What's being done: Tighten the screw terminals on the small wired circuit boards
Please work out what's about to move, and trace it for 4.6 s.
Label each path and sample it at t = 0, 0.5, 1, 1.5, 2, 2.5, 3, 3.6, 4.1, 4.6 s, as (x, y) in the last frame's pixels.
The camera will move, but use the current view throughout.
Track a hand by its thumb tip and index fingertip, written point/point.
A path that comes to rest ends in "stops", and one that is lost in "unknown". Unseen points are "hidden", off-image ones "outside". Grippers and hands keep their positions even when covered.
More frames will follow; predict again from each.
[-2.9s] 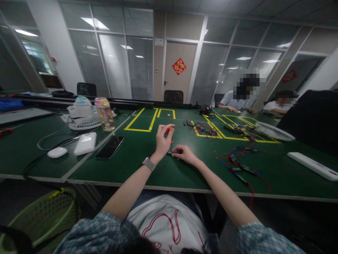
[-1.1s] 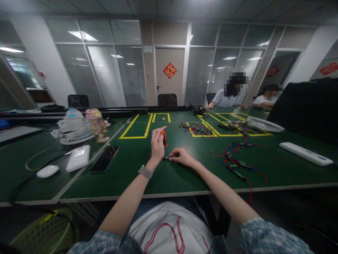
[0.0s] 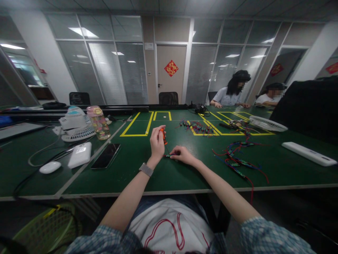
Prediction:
left hand: (161, 131)/(166, 127) (167, 131)/(168, 130) (167, 132)/(167, 124) (167, 133)/(169, 129) (162, 132)/(167, 127) (167, 132)/(167, 128) (169, 133)/(169, 127) (168, 133)/(169, 129) stops

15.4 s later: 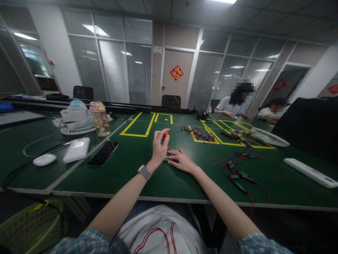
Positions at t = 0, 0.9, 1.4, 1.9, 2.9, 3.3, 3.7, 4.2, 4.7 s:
right hand: (168, 163)/(163, 158) (168, 163)/(163, 158) (169, 163)/(169, 159) stops

